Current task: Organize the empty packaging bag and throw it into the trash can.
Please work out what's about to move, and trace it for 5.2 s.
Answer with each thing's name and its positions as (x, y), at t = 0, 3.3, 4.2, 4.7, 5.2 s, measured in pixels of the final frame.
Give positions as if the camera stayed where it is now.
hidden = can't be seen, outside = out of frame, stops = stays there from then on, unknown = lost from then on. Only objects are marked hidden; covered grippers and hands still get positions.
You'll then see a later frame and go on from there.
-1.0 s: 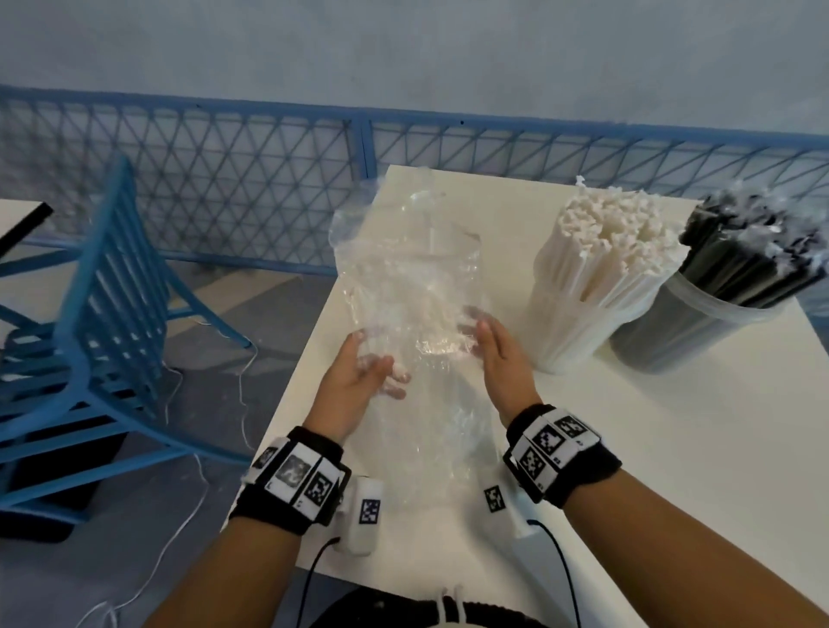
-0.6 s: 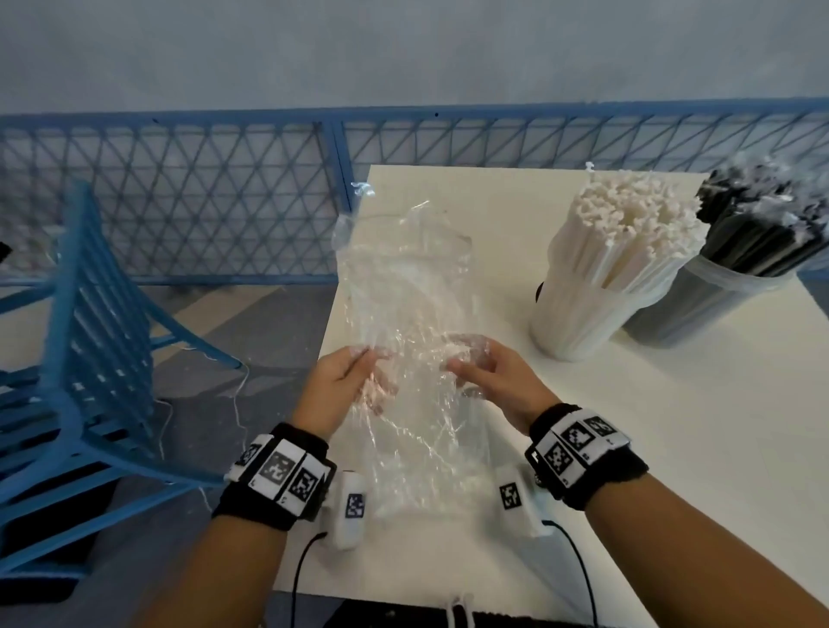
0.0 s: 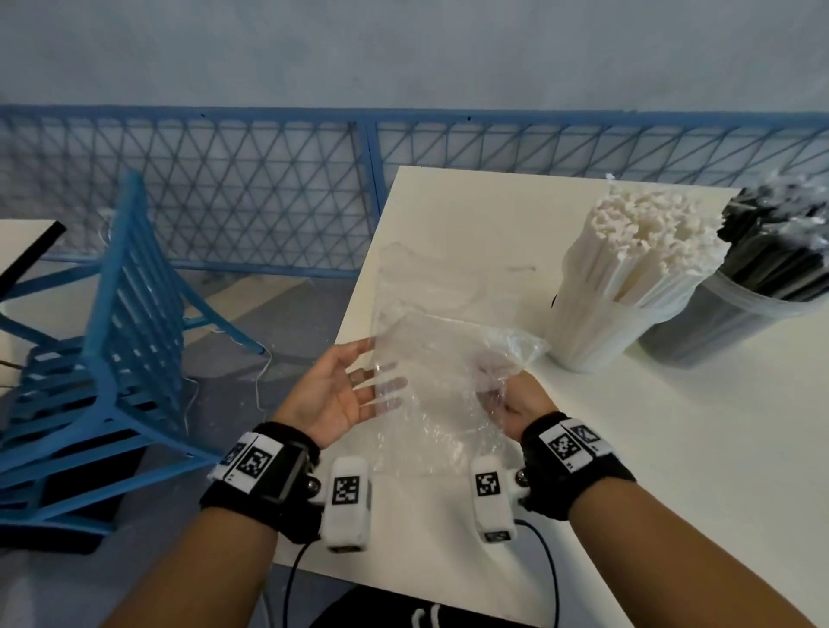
clear plastic packaging bag: (443, 378) (323, 426) hidden hidden hidden

